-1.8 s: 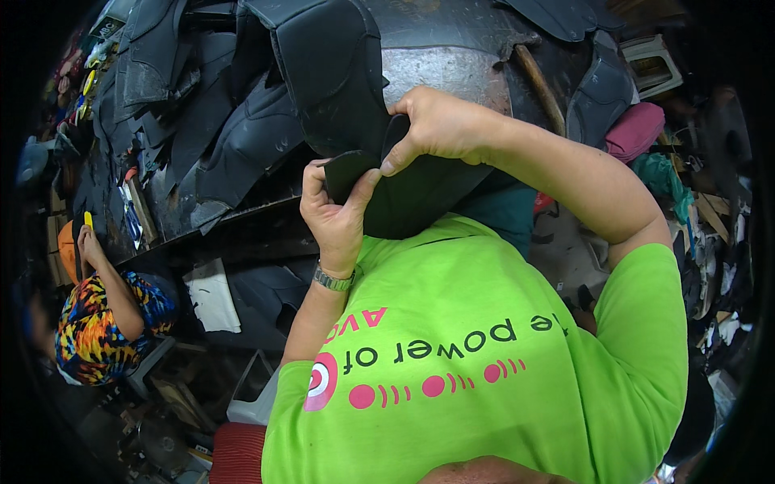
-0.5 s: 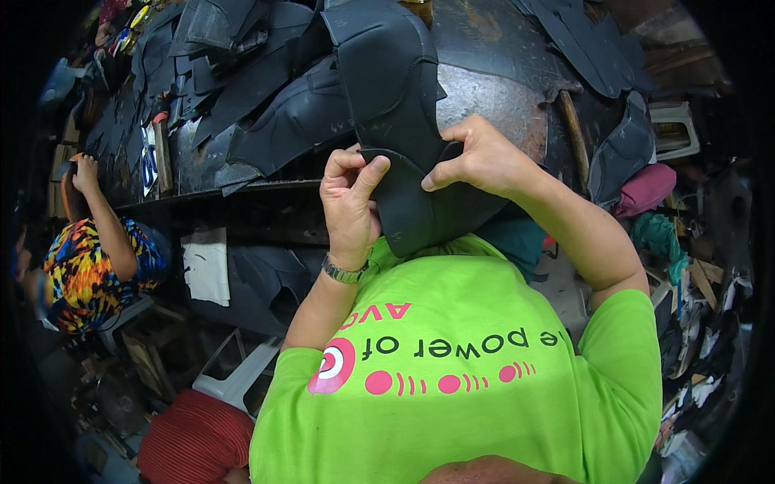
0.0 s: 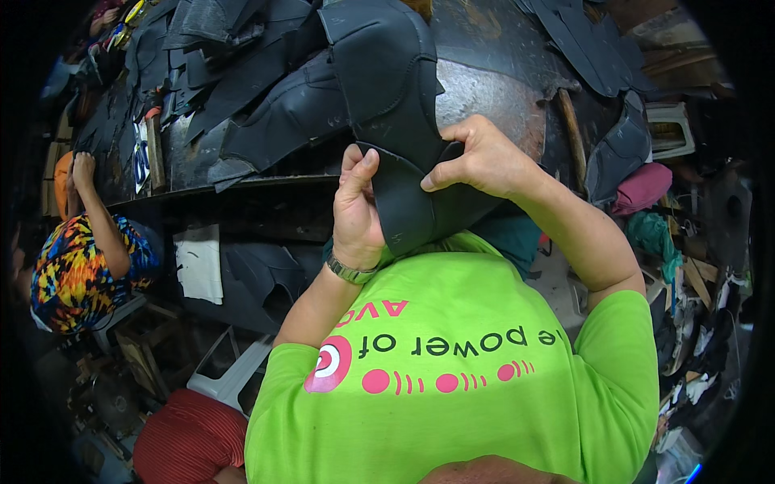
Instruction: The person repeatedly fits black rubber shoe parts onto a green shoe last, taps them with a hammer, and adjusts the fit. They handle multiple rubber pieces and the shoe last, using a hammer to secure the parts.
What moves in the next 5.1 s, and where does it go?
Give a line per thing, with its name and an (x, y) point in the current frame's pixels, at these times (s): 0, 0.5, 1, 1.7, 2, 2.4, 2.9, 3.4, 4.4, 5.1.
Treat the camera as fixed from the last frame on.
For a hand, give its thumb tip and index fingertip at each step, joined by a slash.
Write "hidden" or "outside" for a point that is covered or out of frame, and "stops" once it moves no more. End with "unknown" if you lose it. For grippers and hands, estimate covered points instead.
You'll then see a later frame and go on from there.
black shoe upper with teal lining: (402, 136) (414, 125) (439, 121) (443, 115) (440, 115) (439, 118) (436, 124) (439, 129) stops
wooden-handled hammer: (570, 127) (570, 127) (570, 127) (570, 127) (570, 127) (570, 127) (570, 127) (568, 110) (499, 171) (486, 146)
left hand: (365, 154)/(367, 142) (417, 134)/(414, 115) (442, 123)/(433, 107) (451, 122)/(442, 113) (450, 123)/(444, 112) (451, 125)/(444, 114) (421, 123)/(411, 105) (422, 120)/(402, 93) (420, 120)/(402, 94) (400, 87)/(384, 73)
right hand: (430, 185)/(424, 168) (443, 175)/(444, 131) (480, 135)/(485, 110) (484, 131)/(479, 122) (474, 127)/(473, 121) (472, 117)/(474, 112) (493, 109)/(501, 78) (568, 117)/(576, 93) (494, 192)/(497, 154) (477, 167)/(474, 130)

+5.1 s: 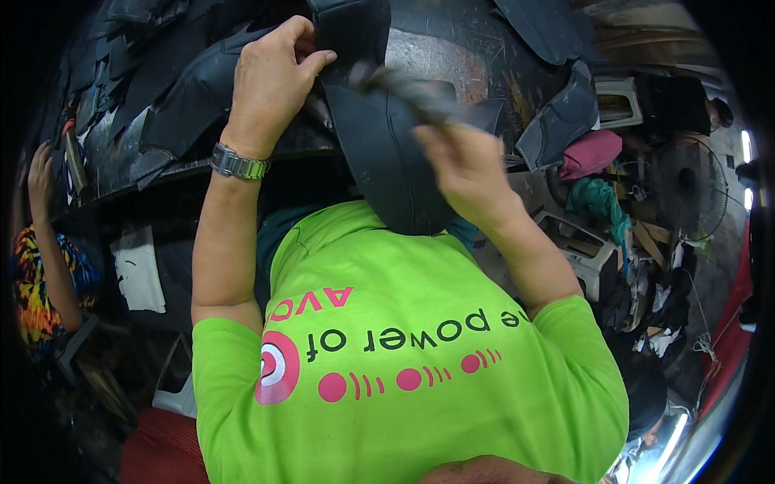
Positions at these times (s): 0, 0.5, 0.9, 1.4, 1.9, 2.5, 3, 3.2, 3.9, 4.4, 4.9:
black shoe upper with teal lining: (368, 99) (364, 122) (367, 90) (386, 103) (395, 98) (380, 97) (373, 91) (460, 101) (444, 48) (414, 113) (368, 87)
wooden-handled hammer: (424, 106) (359, 89) (419, 121) (507, 65) (519, 81) stops
left hand: (328, 53)/(312, 40) (321, 49)/(306, 45) (323, 49)/(309, 41) (366, 83)/(340, 43) (386, 115)/(394, 102) (393, 117)/(390, 98) (411, 173)/(405, 126) (418, 197)/(427, 119) (424, 185)/(419, 133) (423, 57)/(389, 44) (354, 37)/(333, 60)
right hand: (413, 132)/(410, 92) (366, 115)/(360, 77) (422, 142)/(419, 105) (493, 82)/(502, 62) (443, 132)/(436, 100) (421, 124)/(433, 100) (491, 52)/(462, 8) outside (516, 120)/(497, 104) (429, 96)/(468, 17) (414, 177)/(432, 117)

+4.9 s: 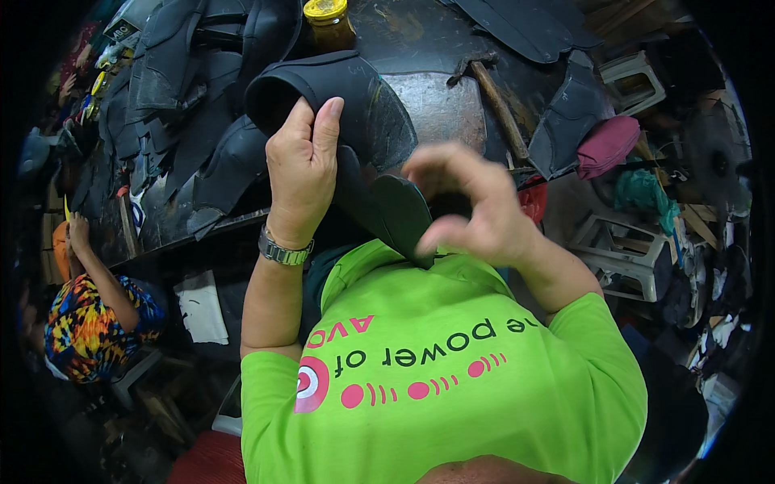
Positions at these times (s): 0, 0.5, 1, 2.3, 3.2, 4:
black shoe upper with teal lining: (361, 139) (365, 160) (367, 166) (373, 172) stops
left hand: (336, 102)/(329, 122) (348, 135)/(360, 126) (357, 132)/(364, 126) (386, 199)/(372, 158) (373, 155)/(365, 164) (382, 207)/(368, 168)
right hand: (408, 209)/(410, 156) (405, 198)/(405, 173) (404, 197)/(409, 176) (403, 196)/(410, 175) (402, 203)/(419, 190) (412, 192)/(428, 182)

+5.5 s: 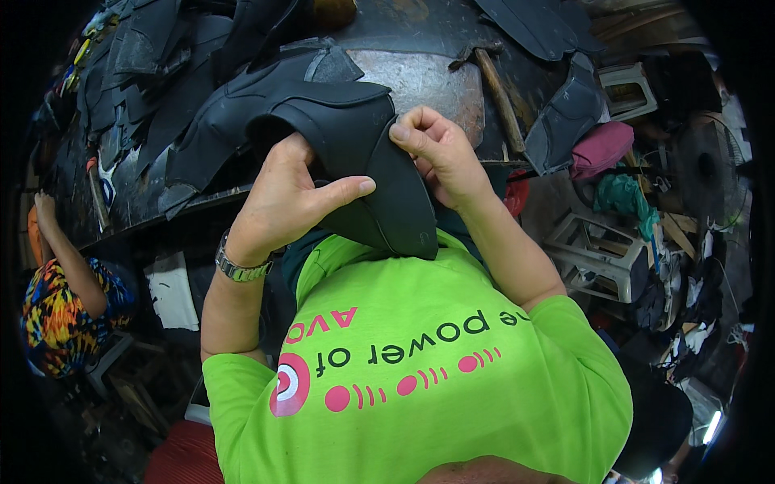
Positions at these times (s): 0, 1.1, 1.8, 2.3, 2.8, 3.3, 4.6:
black shoe upper with teal lining: (363, 155) (371, 157) (371, 157) (368, 154) (369, 149) (363, 155) (356, 118)
left hand: (369, 186)/(362, 135) (346, 179)/(330, 167) (348, 175)/(330, 163) (346, 157)/(331, 156) (358, 174)/(350, 162) (344, 185)/(343, 177) (273, 175)/(258, 135)
right hand: (395, 123)/(391, 136) (377, 155)/(367, 144) (379, 180)/(368, 142) (382, 176)/(367, 137) (387, 188)/(365, 140) (378, 201)/(348, 150) (404, 192)/(376, 148)

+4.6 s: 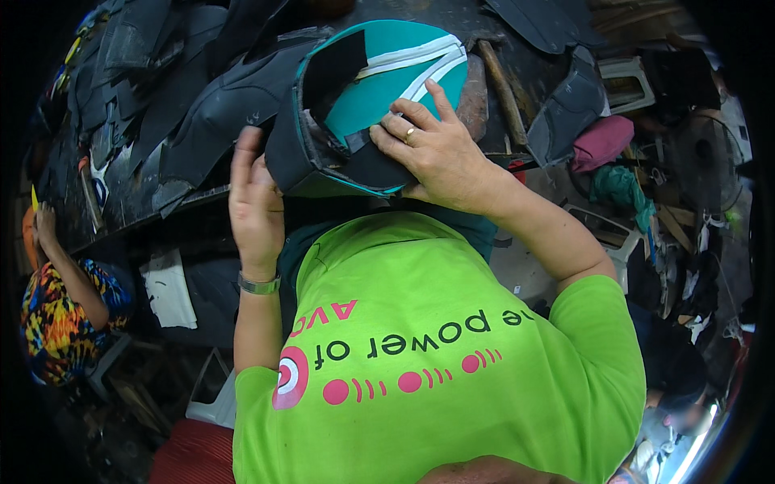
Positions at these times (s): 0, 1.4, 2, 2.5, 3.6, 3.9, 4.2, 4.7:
black shoe upper with teal lining: (357, 109) (374, 98) (389, 88) (404, 82) (382, 129) (385, 137) (381, 137) (393, 134)
wooden-handled hammer: (499, 85) (474, 91) (455, 114) (485, 116) (396, 113) (393, 105) (435, 111) (436, 113)
left hand: (272, 168)/(255, 128) (299, 115)/(298, 83) (299, 84)/(312, 57) (322, 75)/(326, 58) (297, 109)/(304, 84) (293, 97)/(312, 83) (300, 81)/(316, 74) (328, 47)/(333, 54)
right hand: (405, 184)/(377, 140) (450, 120)/(446, 78) (453, 135)/(454, 98) (458, 156)/(458, 123) (419, 133)/(413, 107) (420, 132)/(409, 102) (450, 136)/(438, 103) (450, 141)/(441, 114)

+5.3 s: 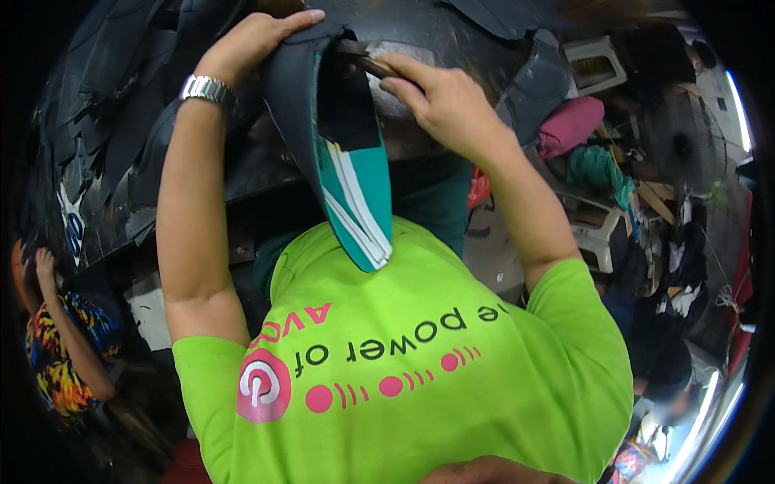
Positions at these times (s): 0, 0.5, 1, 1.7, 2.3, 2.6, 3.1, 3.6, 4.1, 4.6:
black shoe upper with teal lining: (333, 136) (329, 131) (328, 122) (399, 127) (357, 140) (358, 132) (353, 137) (313, 208) (221, 249) (204, 276)
wooden-handled hammer: (373, 65) (422, 43) (446, 67) stops
black shoe upper with teal lining: (191, 311) (191, 311) (191, 311) (191, 311) (191, 311) (191, 311) (191, 311) (191, 311) (191, 311) (187, 367)
left hand: (296, 30)/(310, 26) (310, 18)/(293, 45) (309, 8)/(312, 19) (334, 130)/(338, 88) (314, 145)/(312, 118) (307, 141)/(306, 107) (310, 161)/(289, 111) (192, 294)/(186, 289) (256, 339)/(228, 328) (164, 390)/(163, 366)
right hand: (389, 88)/(384, 66) (432, 66)/(432, 46) (314, 178)/(327, 128) (474, 114)/(433, 106) (422, 132)/(402, 115) (417, 142)/(407, 121) (413, 156)/(392, 128) (408, 269)/(366, 255) (306, 276)/(290, 270) (281, 269)/(241, 283)

